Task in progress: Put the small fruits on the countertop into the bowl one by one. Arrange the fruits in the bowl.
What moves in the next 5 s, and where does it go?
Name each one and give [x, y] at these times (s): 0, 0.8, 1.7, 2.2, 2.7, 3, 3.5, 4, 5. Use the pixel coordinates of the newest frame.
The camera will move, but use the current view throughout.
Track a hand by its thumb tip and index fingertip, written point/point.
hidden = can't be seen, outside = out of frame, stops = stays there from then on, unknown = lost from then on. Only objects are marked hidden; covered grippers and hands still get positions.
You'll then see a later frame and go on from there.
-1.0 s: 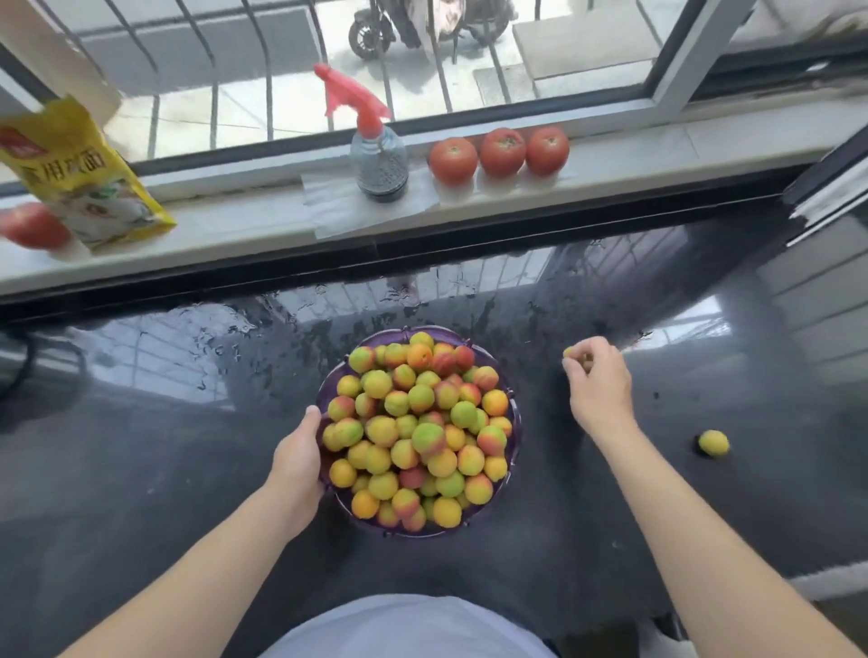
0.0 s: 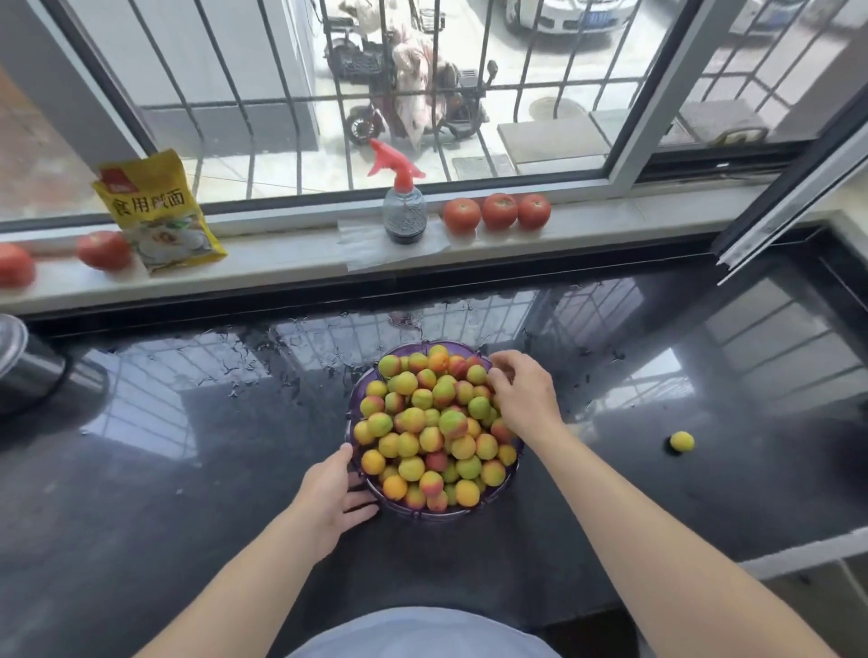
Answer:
green fruit with red blush: [453, 422] [453, 422] [453, 422] [453, 422] [453, 422] [453, 422] [453, 422] [453, 478] [453, 480]
left hand: [350, 448]/[369, 458] [358, 455]/[377, 459] [353, 458]/[344, 445] [348, 456]/[346, 441] [431, 469]/[458, 447] [422, 513]/[451, 496] [432, 464]/[444, 417] [385, 474]/[398, 427] [369, 457]/[367, 422]
right hand: [497, 370]/[490, 362] [671, 454]/[677, 437] [419, 365]/[436, 359] [487, 364]/[479, 366] [514, 451]/[500, 443] [494, 452]/[480, 447] [485, 455]/[482, 428] [466, 465]/[466, 435] [473, 468]/[465, 452]

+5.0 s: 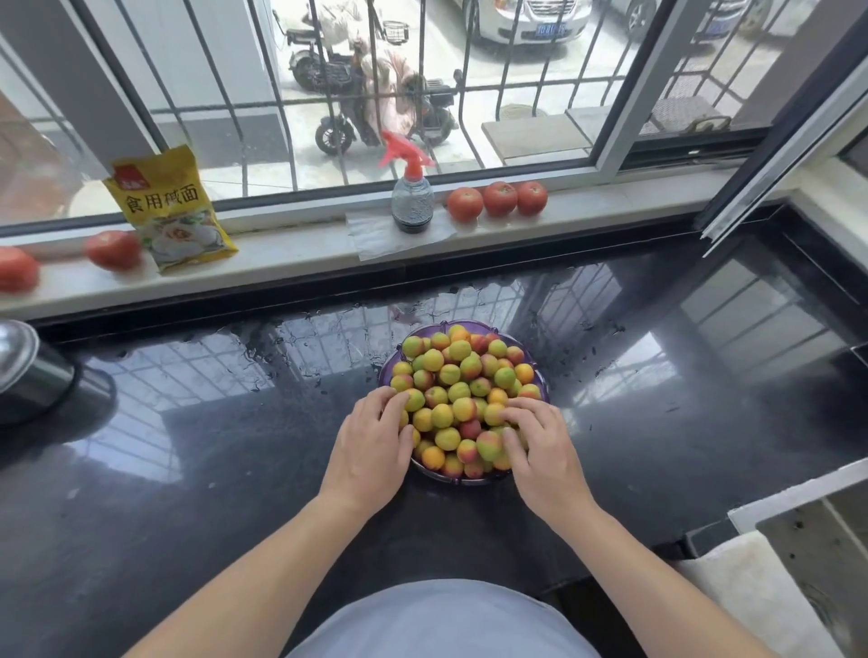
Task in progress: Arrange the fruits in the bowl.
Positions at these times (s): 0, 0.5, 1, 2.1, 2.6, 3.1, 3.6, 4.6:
left hand: [406, 430]/[401, 397] [478, 433]/[489, 389] [451, 413]/[451, 393] [422, 356]/[410, 331] [433, 332]/[419, 322] [434, 336]/[434, 349] [408, 338]/[418, 329] [377, 408]/[392, 407]
right hand: [508, 429]/[499, 417] [502, 380]/[491, 352] [466, 367]/[458, 353] [538, 374]/[521, 351] [550, 375]/[534, 357] [529, 341]/[534, 336] [440, 351]/[447, 337] [560, 416]/[528, 418]

